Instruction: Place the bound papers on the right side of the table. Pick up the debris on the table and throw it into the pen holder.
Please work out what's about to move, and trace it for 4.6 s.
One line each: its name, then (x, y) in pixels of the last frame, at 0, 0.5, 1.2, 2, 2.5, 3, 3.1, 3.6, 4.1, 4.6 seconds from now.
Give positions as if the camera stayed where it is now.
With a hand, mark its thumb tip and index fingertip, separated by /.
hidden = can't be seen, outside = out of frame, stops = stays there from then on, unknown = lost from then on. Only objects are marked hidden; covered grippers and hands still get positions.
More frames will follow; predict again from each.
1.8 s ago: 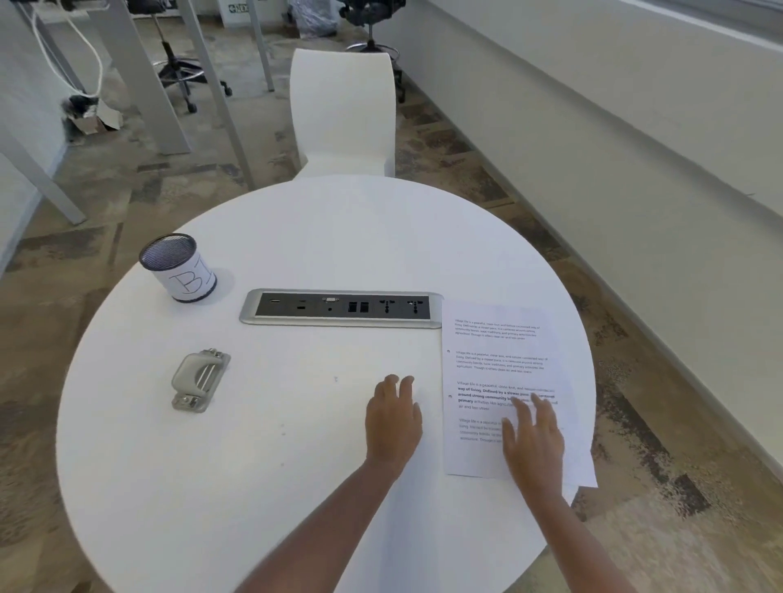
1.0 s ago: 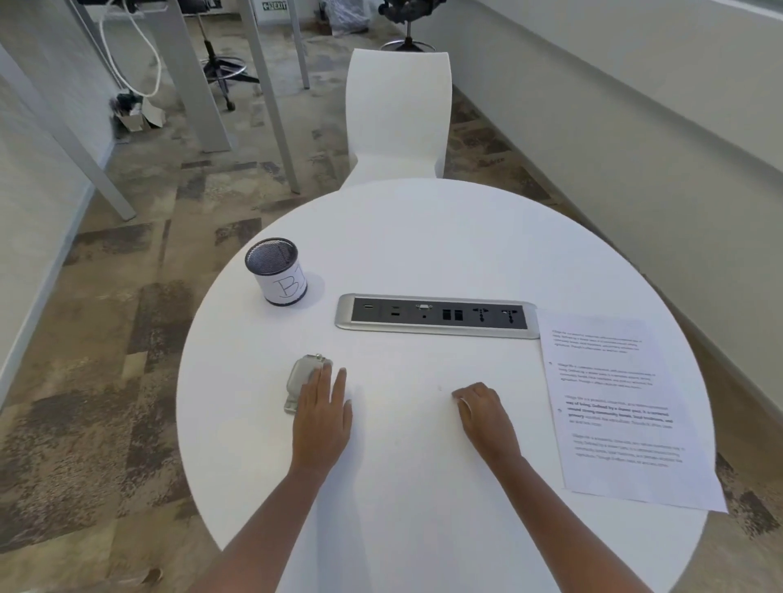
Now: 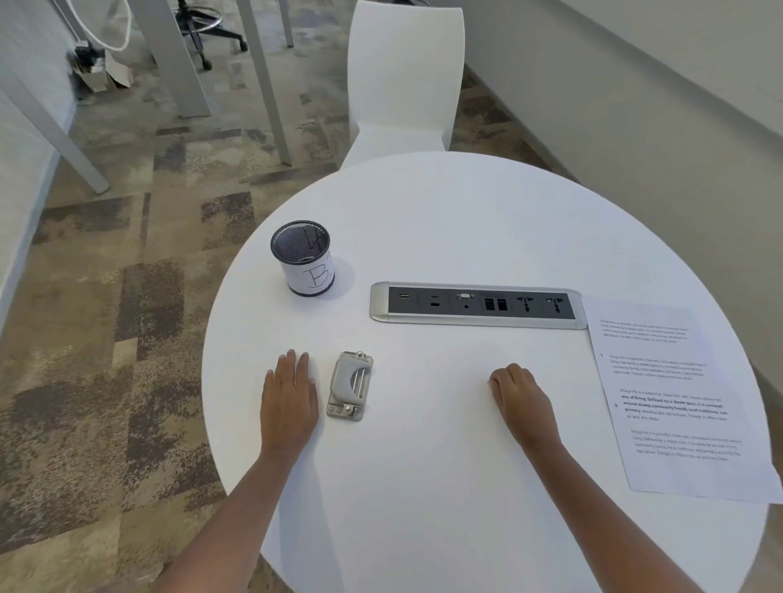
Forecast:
tiny paper scrap: (492, 380) (492, 377) (488, 380) (415, 319) (312, 236) hidden hidden hidden hidden hidden
left hand: (306, 386)/(300, 377) (309, 382)/(303, 368) (303, 386)/(301, 366) (307, 368)/(306, 349) (306, 371)/(306, 348) (305, 369)/(306, 352) (305, 368)/(306, 352) (311, 389)/(305, 368) (320, 430)/(311, 402) (319, 427)/(310, 399)
right hand: (504, 398)/(505, 400) (502, 379)/(498, 381) (508, 388)/(500, 395) (417, 318)/(411, 322) (321, 229)/(321, 236) (346, 257)/(343, 265) (369, 276)/(366, 283) (493, 363)/(485, 365) (511, 399)/(501, 386) (484, 422)/(470, 409)

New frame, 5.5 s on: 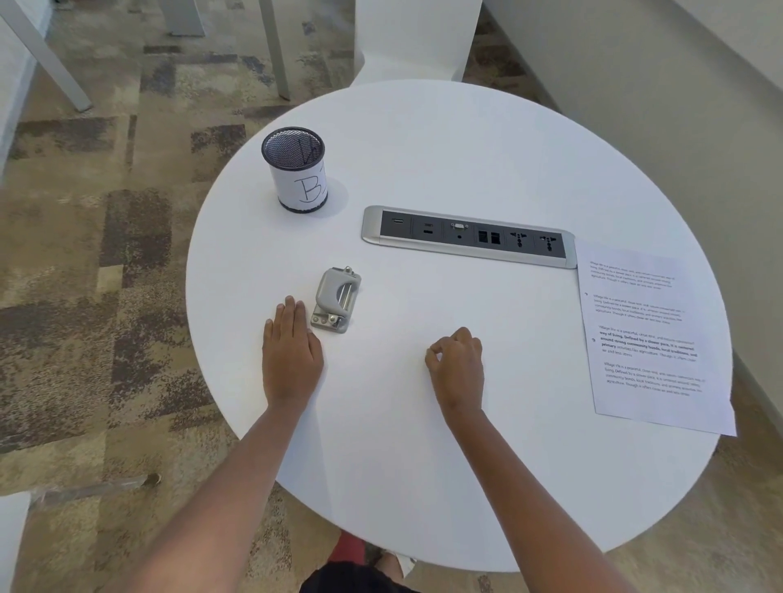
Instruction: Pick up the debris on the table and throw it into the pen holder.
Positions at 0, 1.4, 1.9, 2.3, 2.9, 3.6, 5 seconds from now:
tiny paper scrap: (429, 355) (327, 154) (306, 134) hidden hidden hidden hidden
left hand: (303, 335)/(296, 311) (290, 295)/(288, 267) (290, 298)/(288, 268) (284, 295)/(285, 272) (291, 328)/(284, 302) (298, 339)/(290, 312) (299, 342)/(293, 313)
right hand: (443, 352)/(439, 359) (331, 151)/(330, 167) (314, 130)/(313, 138) (382, 223)/(376, 233) (456, 342)/(439, 337) (467, 378)/(436, 362) (440, 372)/(435, 376)

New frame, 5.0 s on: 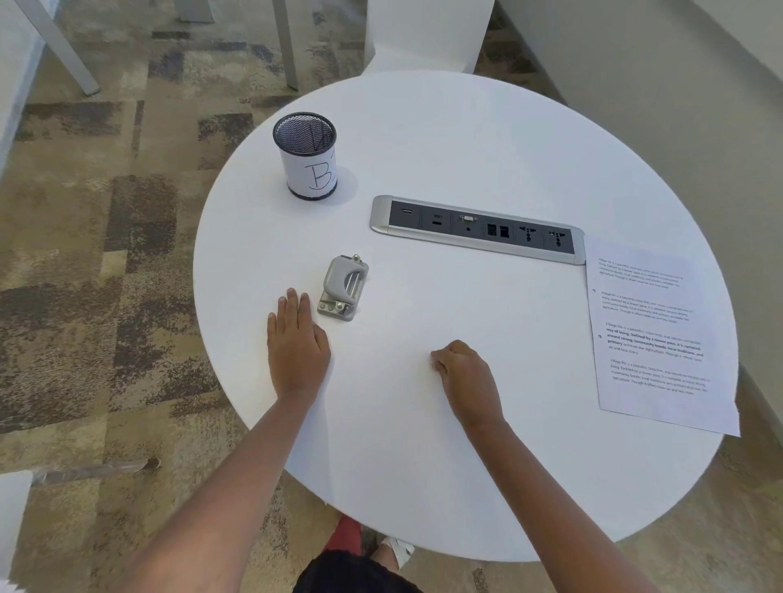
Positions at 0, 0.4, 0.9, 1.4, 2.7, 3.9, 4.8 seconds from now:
tiny paper scrap: (433, 357) (430, 356) (430, 360) (470, 321) (318, 107) hidden hidden
left hand: (306, 328)/(300, 300) (305, 328)/(300, 301) (307, 328)/(300, 302) (309, 327)/(301, 302) (293, 260)/(295, 241) (303, 330)/(301, 300) (310, 339)/(304, 308)
right hand: (446, 363)/(441, 367) (458, 366)/(437, 367) (452, 355)/(439, 358) (472, 320)/(481, 315) (332, 108)/(319, 108) (455, 344)/(446, 344) (458, 353)/(446, 355)

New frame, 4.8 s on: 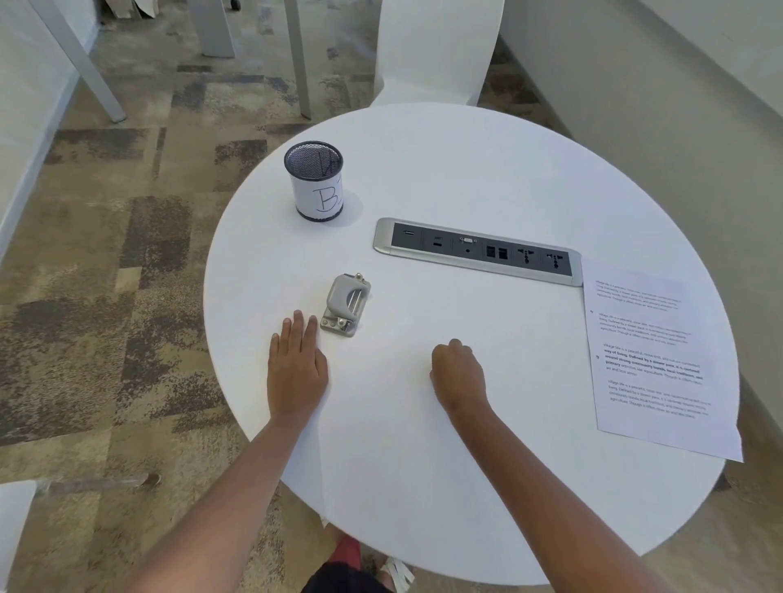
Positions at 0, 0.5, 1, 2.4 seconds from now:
tiny paper scrap: (433, 366) (437, 364) (397, 259) (335, 163)
left hand: (311, 354)/(308, 324) (310, 354)/(309, 326) (298, 316)/(293, 288) (298, 290)/(297, 275)
right hand: (455, 370)/(443, 371) (452, 364)/(451, 367) (404, 257)/(405, 266) (338, 159)/(340, 171)

